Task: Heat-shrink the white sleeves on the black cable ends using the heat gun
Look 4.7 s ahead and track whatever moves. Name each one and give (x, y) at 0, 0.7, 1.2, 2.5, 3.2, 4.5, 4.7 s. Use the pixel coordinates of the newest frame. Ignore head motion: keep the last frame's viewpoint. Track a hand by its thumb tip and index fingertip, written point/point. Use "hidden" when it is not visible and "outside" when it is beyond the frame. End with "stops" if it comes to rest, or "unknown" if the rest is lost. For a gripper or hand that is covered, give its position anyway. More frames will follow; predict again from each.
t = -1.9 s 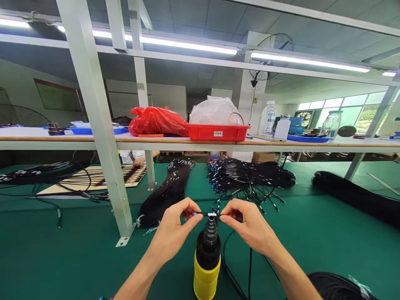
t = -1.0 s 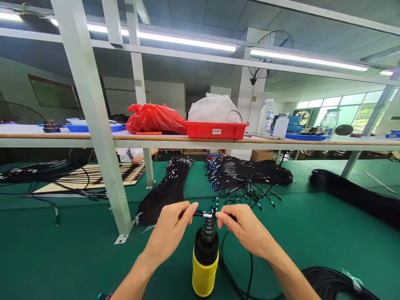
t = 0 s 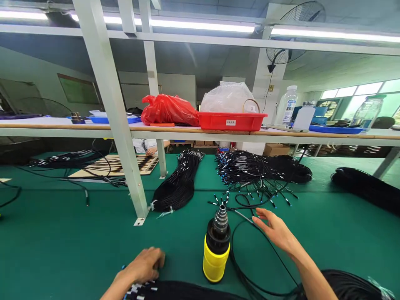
black cable with white sleeve: hidden (161, 270) hidden (223, 205) stops
left hand: (154, 272)/(163, 265) (147, 264)/(146, 273) unknown
right hand: (255, 215)/(254, 210) (255, 211)/(251, 204) (229, 255)/(219, 237) (231, 204)/(242, 211) (232, 205)/(240, 210) (232, 204)/(236, 217) (232, 202)/(237, 215)

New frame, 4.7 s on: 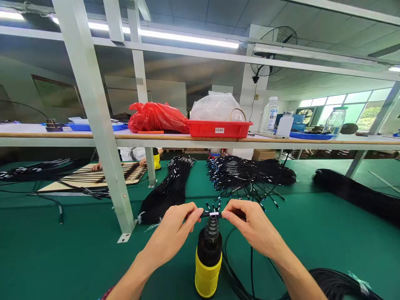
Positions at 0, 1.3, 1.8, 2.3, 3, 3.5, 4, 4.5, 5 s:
black cable with white sleeve: hidden hidden hidden hidden hidden hidden outside (196, 257) (214, 216)
left hand: (204, 208)/(196, 229) (202, 208)/(197, 226) (201, 205)/(195, 226) (202, 204)/(192, 230) (202, 205)/(196, 226) (141, 293)/(146, 289) (123, 299)/outside (184, 256)/(181, 266) (206, 216)/(195, 230)
right hand: (223, 210)/(227, 224) (222, 211)/(224, 225) (221, 211)/(226, 229) (222, 207)/(230, 230) (221, 210)/(228, 230) (253, 217)/(252, 214) (249, 218)/(247, 216) (231, 244)/(218, 223) (226, 214)/(232, 227)

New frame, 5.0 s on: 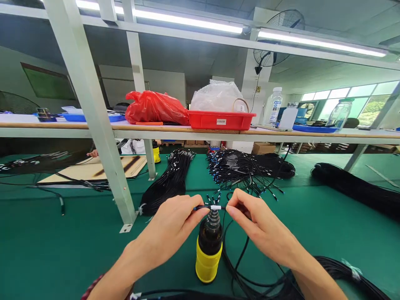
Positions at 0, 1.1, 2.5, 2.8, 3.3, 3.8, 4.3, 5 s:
left hand: (207, 208)/(196, 221) (208, 200)/(200, 215) (207, 202)/(202, 212) (206, 204)/(204, 209) (205, 199)/(196, 219) (205, 197)/(196, 218) (206, 198)/(194, 223) (205, 199)/(198, 221)
right hand: (228, 205)/(234, 218) (223, 203)/(232, 211) (224, 206)/(227, 212) (224, 207)/(227, 211) (224, 205)/(227, 218) (226, 206)/(231, 221) stops

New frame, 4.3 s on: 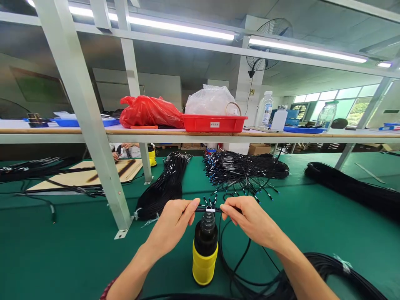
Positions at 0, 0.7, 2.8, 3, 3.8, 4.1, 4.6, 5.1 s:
black cable with white sleeve: hidden hidden hidden (209, 244) (211, 209) stops
right hand: (221, 204)/(226, 222) (221, 205)/(226, 222) (238, 253)/(227, 240) (218, 254)/(207, 237) (219, 206)/(227, 214) (219, 204)/(227, 211) (218, 205)/(225, 210) (219, 205)/(222, 211)

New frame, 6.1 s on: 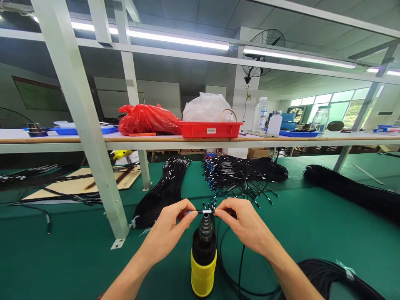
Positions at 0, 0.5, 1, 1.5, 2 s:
left hand: (198, 209)/(195, 221) (196, 210)/(195, 214) (197, 206)/(191, 223) (196, 207)/(190, 229) (196, 211)/(194, 221)

